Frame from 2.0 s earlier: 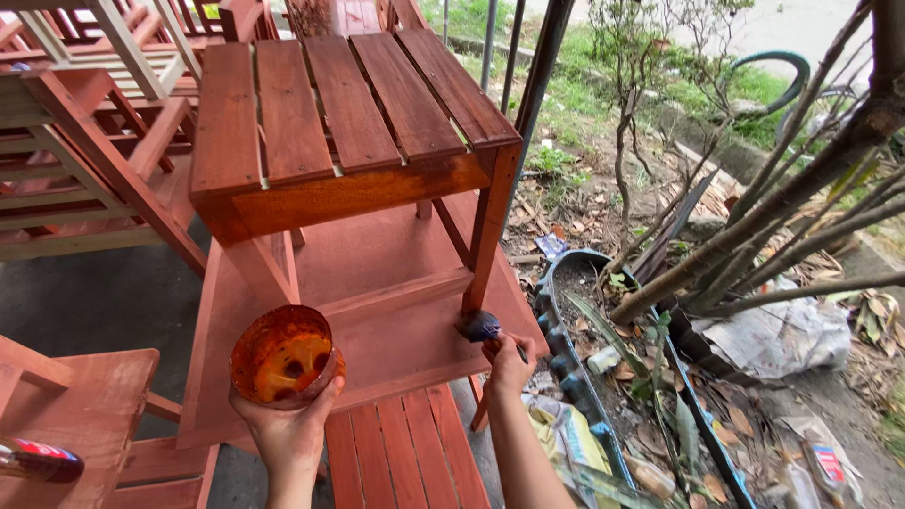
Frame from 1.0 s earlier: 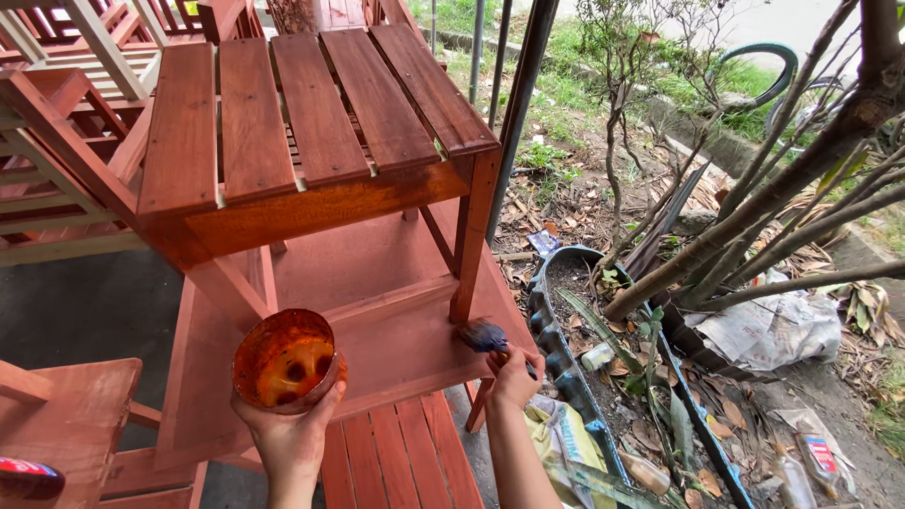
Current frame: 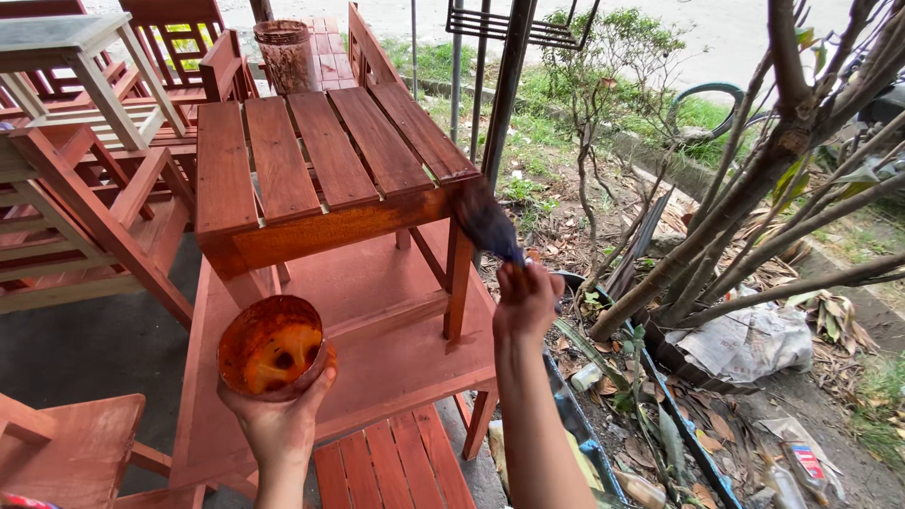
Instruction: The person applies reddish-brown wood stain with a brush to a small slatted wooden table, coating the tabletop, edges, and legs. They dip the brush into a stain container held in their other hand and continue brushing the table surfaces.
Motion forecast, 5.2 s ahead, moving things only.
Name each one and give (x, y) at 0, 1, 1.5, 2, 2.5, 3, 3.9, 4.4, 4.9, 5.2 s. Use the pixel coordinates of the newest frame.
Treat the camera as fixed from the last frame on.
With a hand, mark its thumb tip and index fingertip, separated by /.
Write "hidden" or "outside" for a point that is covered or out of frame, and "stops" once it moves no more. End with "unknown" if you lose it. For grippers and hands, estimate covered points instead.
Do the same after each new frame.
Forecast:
round stain container: (273, 348) (234, 382) (219, 385) (195, 393) (209, 398) (203, 399) (202, 395) (180, 405) (207, 398) (229, 389)
paintbrush with yellow and black handle: (509, 252) (479, 378) (448, 348) (412, 351) (445, 341) (339, 407) (454, 340) (323, 403) (464, 331) (526, 318)
left hand: (325, 370)/(246, 353) (288, 400)/(208, 388) (275, 410)/(191, 392) (258, 415)/(168, 403) (269, 414)/(185, 408) (262, 414)/(174, 408) (262, 412)/(178, 406) (245, 423)/(146, 422) (268, 414)/(180, 408) (284, 408)/(202, 399)
right hand: (534, 264)/(540, 274) (488, 387)/(482, 384) (441, 358)/(454, 355) (424, 367)/(433, 358) (439, 359)/(453, 347) (355, 421)/(369, 408) (466, 356)/(474, 349) (350, 415)/(355, 396) (479, 342)/(487, 342) (531, 334)/(545, 332)

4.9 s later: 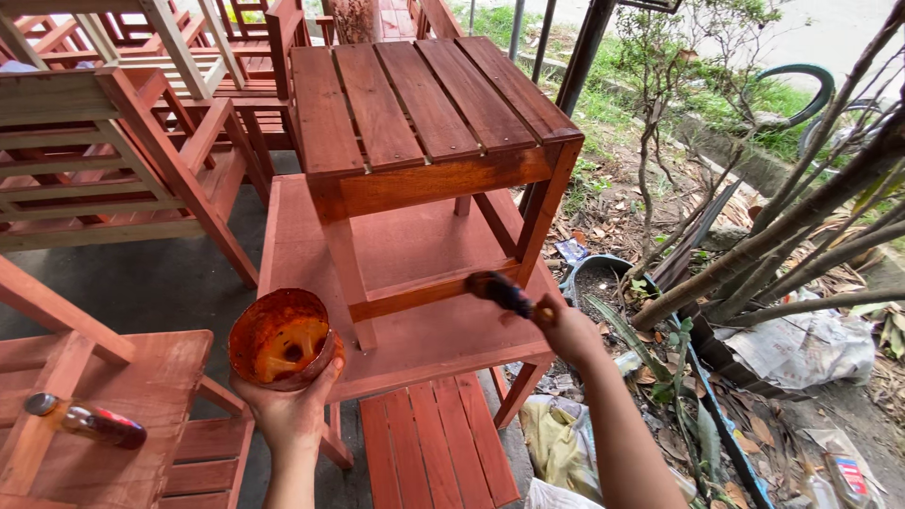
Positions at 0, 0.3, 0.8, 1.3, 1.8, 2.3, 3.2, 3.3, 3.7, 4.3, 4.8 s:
round stain container: (281, 339) (301, 333) (242, 345) (210, 349) (199, 345) (208, 352) (218, 354) (221, 352) (223, 357) (206, 363) (209, 363)
paintbrush with yellow and black handle: (519, 304) (583, 298) (406, 379) (397, 329) (399, 257) (398, 351) (407, 361) (407, 384) (410, 354) (413, 370) (400, 359)
left hand: (335, 361)/(256, 346) (350, 357)/(276, 340) (298, 369)/(208, 356) (266, 374)/(174, 352) (258, 372)/(159, 348) (260, 381)/(175, 353) (271, 380)/(185, 357) (273, 379)/(186, 356) (271, 387)/(190, 363) (260, 389)/(172, 369) (261, 388)/(173, 368)
right hand: (534, 316)/(540, 317) (587, 313)/(601, 314) (415, 386)/(415, 394) (403, 334)/(403, 342) (411, 278)/(409, 289) (406, 362)/(404, 372) (416, 374)/(415, 383) (414, 393)/(417, 402) (421, 366)/(420, 372) (418, 375)/(420, 382) (402, 369)/(406, 372)

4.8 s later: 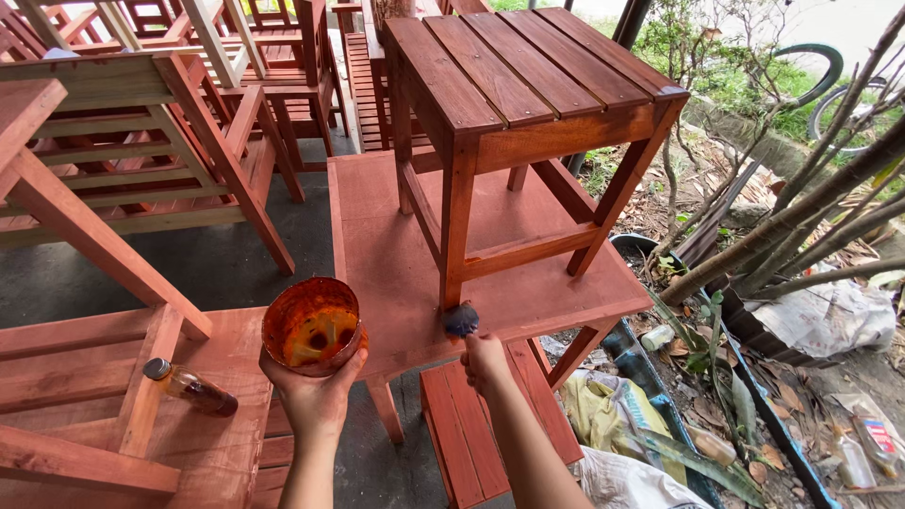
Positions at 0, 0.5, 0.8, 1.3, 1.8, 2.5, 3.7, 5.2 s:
round stain container: (312, 327) (308, 297) (316, 290) (340, 283) (337, 290) (341, 256) (335, 250) (332, 257)
paintbrush with yellow and black handle: (465, 329) (486, 223) (513, 244) (519, 255) (496, 245) (582, 219) (479, 234) (448, 255)
left hand: (360, 350)/(282, 332) (360, 326)/(275, 303) (368, 320)/(285, 296) (392, 306)/(311, 288) (396, 305)/(314, 303) (395, 282)/(320, 263) (389, 275)/(312, 261) (387, 276)/(306, 263)
right hand: (469, 338)/(471, 341) (498, 233)/(495, 241) (531, 255)/(533, 275) (540, 258)/(537, 257) (509, 224)/(514, 231) (573, 211)/(579, 214) (489, 223)/(490, 230) (449, 260)/(460, 259)

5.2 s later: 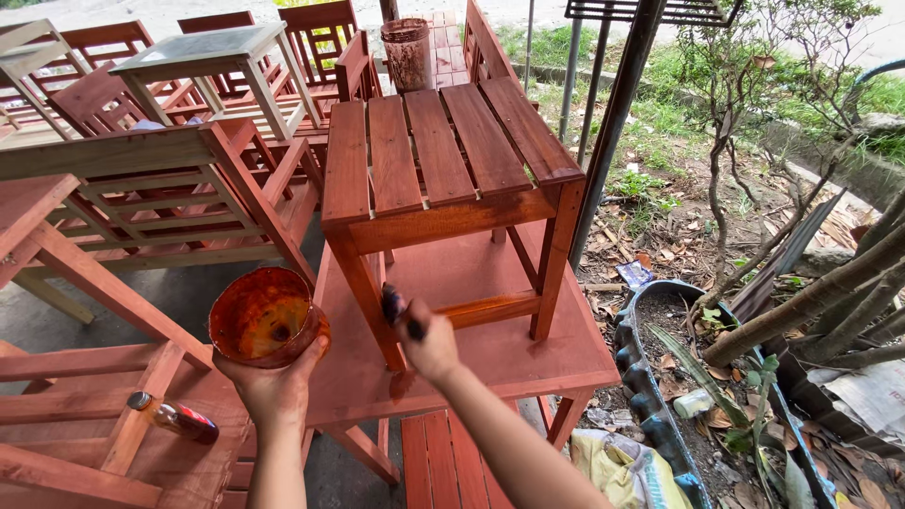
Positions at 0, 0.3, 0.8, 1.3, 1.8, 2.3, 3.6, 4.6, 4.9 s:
round stain container: (264, 318) (256, 322) (258, 317) (270, 310) (281, 303) (279, 301) (281, 285) (309, 280) (318, 284)
paintbrush with yellow and black handle: (400, 312) (422, 307) (429, 322) (416, 291) (425, 282) (553, 264) (552, 256) (617, 246) (542, 280)
left hand: (319, 336)/(239, 323) (312, 343)/(230, 329) (315, 339)/(232, 326) (324, 329)/(249, 318) (335, 324)/(255, 308) (333, 324)/(256, 309) (331, 310)/(261, 290) (355, 309)/(291, 288) (361, 314)/(301, 285)
right hand: (401, 317)/(412, 317) (426, 307)/(431, 312) (428, 327)/(436, 334) (425, 289)/(430, 294) (453, 290)/(448, 295) (571, 282)/(567, 287) (568, 278)/(575, 279) (629, 266)/(638, 268) (545, 305)/(547, 304)

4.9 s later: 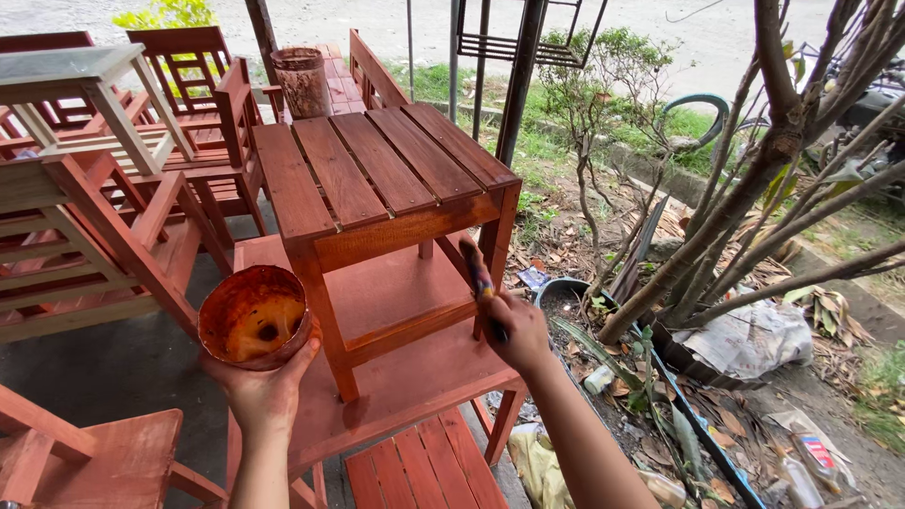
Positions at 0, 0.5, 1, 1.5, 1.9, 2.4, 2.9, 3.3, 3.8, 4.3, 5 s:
round stain container: (254, 318) (244, 328) (256, 321) (261, 330) (264, 349) (317, 324) (294, 344) (269, 380) (239, 368) (244, 352) (228, 372)
paintbrush with yellow and black handle: (482, 283) (498, 282) (498, 274) (535, 337) (502, 326) (543, 192) (506, 292) (501, 324) (367, 272) (526, 230) (480, 280)
left hand: (308, 344)/(234, 323) (297, 354)/(219, 335) (306, 347)/(226, 322) (313, 353)/(239, 332) (320, 367)/(239, 359) (369, 342)/(287, 335) (352, 355)/(271, 361) (330, 386)/(240, 401) (304, 380)/(204, 382) (304, 366)/(205, 368) (292, 385)/(198, 389)
right hand: (489, 305)/(490, 304) (493, 298)/(503, 307) (494, 294)/(497, 293) (544, 329)/(548, 337) (514, 304)/(518, 314) (570, 186)/(564, 199) (531, 297)/(531, 301) (515, 313)/(522, 321) (385, 292)/(395, 289) (525, 246)/(528, 247) (483, 297)/(488, 301)

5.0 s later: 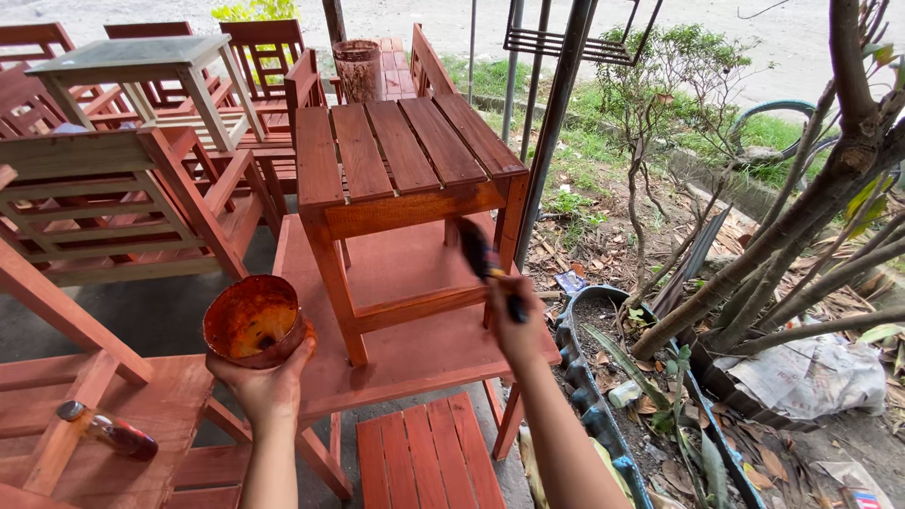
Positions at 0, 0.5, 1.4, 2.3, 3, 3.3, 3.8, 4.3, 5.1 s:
round stain container: (254, 322) (247, 349) (264, 350) (273, 346) (287, 330) (281, 349) (283, 381) (295, 356) hidden
paintbrush with yellow and black handle: (491, 269) (432, 345) (534, 327) (473, 294) (508, 287) (405, 292) (282, 363) (315, 355) hidden
left hand: (307, 343)/(229, 333) (301, 368)/(215, 359) (313, 371)/(236, 359) (319, 364)/(241, 356) (330, 350)/(254, 339) (319, 372)/(241, 359) (321, 397)/(259, 376) (318, 375)/(259, 356) (305, 188)/(343, 198)
right hand: (491, 286)/(497, 290) (421, 358)/(429, 367) (526, 337)/(525, 339) (485, 291)/(485, 293) (509, 276)/(520, 277) (433, 268)/(438, 278) (274, 346)/(294, 345) (343, 340)/(348, 352) (351, 227)/(366, 195)

